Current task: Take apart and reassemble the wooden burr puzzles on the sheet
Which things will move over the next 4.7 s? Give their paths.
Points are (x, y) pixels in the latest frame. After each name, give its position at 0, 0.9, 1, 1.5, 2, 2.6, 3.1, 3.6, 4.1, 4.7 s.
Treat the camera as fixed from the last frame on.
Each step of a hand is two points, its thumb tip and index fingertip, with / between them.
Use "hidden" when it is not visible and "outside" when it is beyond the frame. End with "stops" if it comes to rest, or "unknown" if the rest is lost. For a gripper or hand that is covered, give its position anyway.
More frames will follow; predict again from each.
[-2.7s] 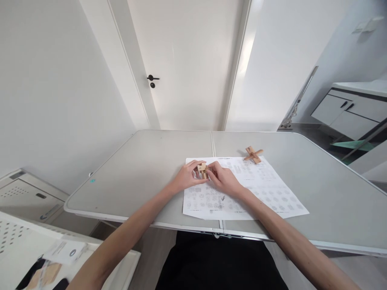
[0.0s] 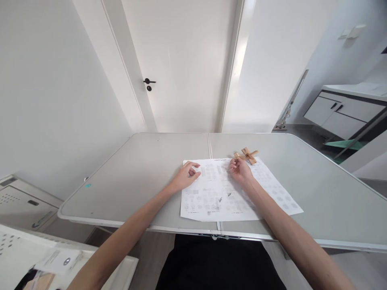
left hand: (200, 173)/(200, 169) (191, 169)/(193, 167) (190, 168)/(192, 166) (188, 167)/(190, 165) (185, 166)/(187, 163) (182, 163)/(183, 158) stops
right hand: (235, 153)/(240, 160) (209, 170)/(210, 174) (209, 170)/(210, 174) (208, 172)/(209, 175) stops

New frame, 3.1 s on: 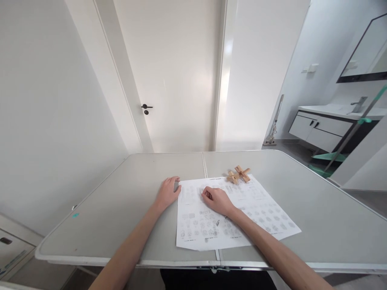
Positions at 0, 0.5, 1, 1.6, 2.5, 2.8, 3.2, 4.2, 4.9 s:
right hand: (204, 195)/(205, 199) (204, 195)/(205, 199) (205, 195)/(206, 199) (205, 195)/(206, 199) (205, 195)/(206, 199) (205, 195)/(206, 199) (205, 195)/(206, 199) (241, 167)/(243, 171) (244, 170)/(245, 173)

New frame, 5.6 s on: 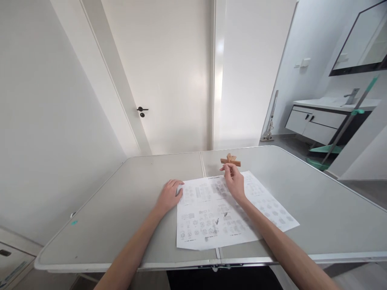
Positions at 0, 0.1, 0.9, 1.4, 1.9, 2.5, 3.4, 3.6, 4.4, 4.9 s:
brown wooden cross puzzle: (230, 162) (223, 164) (194, 190) (194, 189) (194, 191) (194, 193) (193, 190) (190, 185) (191, 188) (194, 189)
brown notched wooden bar: hidden hidden hidden hidden hidden hidden (200, 176) (202, 179) (201, 190) (202, 191)
left hand: (181, 189)/(185, 185) (182, 189)/(186, 184) (199, 205)/(198, 182) (199, 202)/(195, 181) (200, 203)/(195, 183) (201, 204)/(195, 184) (199, 201)/(192, 182) (196, 195)/(187, 179) (197, 197)/(191, 182) (199, 201)/(191, 181)
right hand: (227, 167)/(223, 169) (221, 170)/(218, 171) (206, 196)/(205, 196) (205, 189)/(202, 188) (203, 188)/(201, 190) (203, 188)/(201, 191) (210, 178)/(206, 178) (209, 178)/(209, 180) (205, 188)/(204, 188) (203, 188)/(201, 183)

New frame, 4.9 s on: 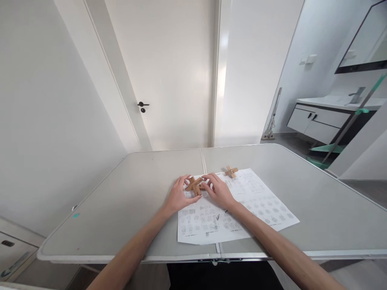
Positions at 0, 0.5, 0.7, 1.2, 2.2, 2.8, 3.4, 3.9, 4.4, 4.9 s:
brown wooden cross puzzle: (195, 185) (197, 189) (199, 191) (202, 191) (201, 191) (198, 193) (198, 197) (194, 189) (198, 193) (201, 197)
left hand: (199, 197)/(192, 177) (202, 203)/(195, 179) (202, 206)/(196, 179) (203, 208)/(196, 180) (202, 206)/(197, 180) (197, 200)/(206, 185) (196, 196)/(208, 189) (198, 195)/(198, 186) (200, 197)/(201, 192) (202, 203)/(204, 198)
right hand: (204, 184)/(202, 179) (204, 184)/(203, 185) (206, 182)/(205, 183) (206, 181)/(206, 183) (207, 180)/(206, 181) (206, 181)/(207, 182) (208, 177)/(211, 181) (209, 177)/(212, 180) (209, 179)/(207, 178) (208, 182)/(203, 182)

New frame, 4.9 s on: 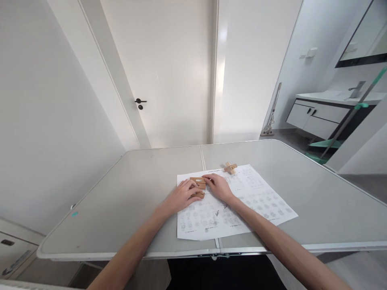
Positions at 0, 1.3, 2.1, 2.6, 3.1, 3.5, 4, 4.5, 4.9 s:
light wooden burr puzzle: (230, 168) (230, 168) (230, 168) (230, 168) (230, 168) (230, 166) (223, 163) (204, 171) (203, 171)
brown wooden cross puzzle: (199, 194) (189, 185) stops
brown notched wooden bar: (201, 186) (187, 180) (184, 181) (184, 181) (184, 181) (184, 181) (184, 181) hidden hidden
brown slotted wooden bar: (198, 180) (186, 176) stops
left hand: (201, 199)/(203, 195) (193, 186)/(185, 175) (195, 192)/(187, 199) (195, 193)/(187, 200) (212, 185)/(203, 192) (212, 187)/(205, 194) (208, 177)/(204, 185) (204, 173)/(207, 175) (205, 174)/(209, 175)
right hand: (206, 178)/(202, 179) (205, 182)/(203, 179) (206, 183)/(204, 183) (206, 183)/(204, 183) (214, 167)/(213, 172) (229, 162)/(224, 167) (219, 162)/(217, 171) (202, 177)/(204, 189) (203, 179)/(201, 186)

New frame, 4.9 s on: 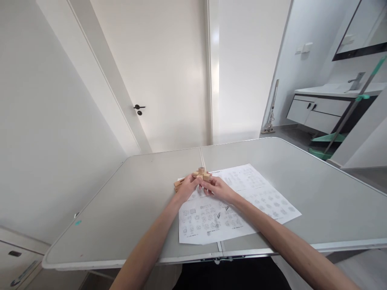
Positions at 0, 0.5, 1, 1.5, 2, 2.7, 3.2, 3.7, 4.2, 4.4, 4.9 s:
light wooden burr puzzle: (203, 174) (201, 172) (201, 172) (198, 172) (198, 172) (200, 172) (200, 173) (198, 170) (192, 168) (193, 168) (198, 171)
light notched wooden piece: hidden hidden hidden (206, 168) (204, 171) (203, 174) (205, 175) (199, 182) (203, 176) (204, 179) (204, 185)
left hand: (204, 177)/(209, 177) (206, 177)/(203, 169) (206, 177)/(203, 172) (210, 192)/(204, 181) (203, 177)/(200, 174) (201, 176)/(201, 176) (200, 175)/(201, 173) (198, 175)/(198, 172) (194, 171)/(192, 173) (195, 171)/(192, 174) (200, 175)/(197, 176)
right hand: (202, 182)/(201, 189) (203, 179)/(202, 178) (205, 177)/(204, 175) (208, 174)/(207, 173) (206, 175)/(207, 176) (208, 173)/(209, 180) (210, 175)/(212, 181) (205, 180)/(203, 184) (208, 176)/(211, 180) (207, 180)/(212, 183) (206, 177)/(208, 182)

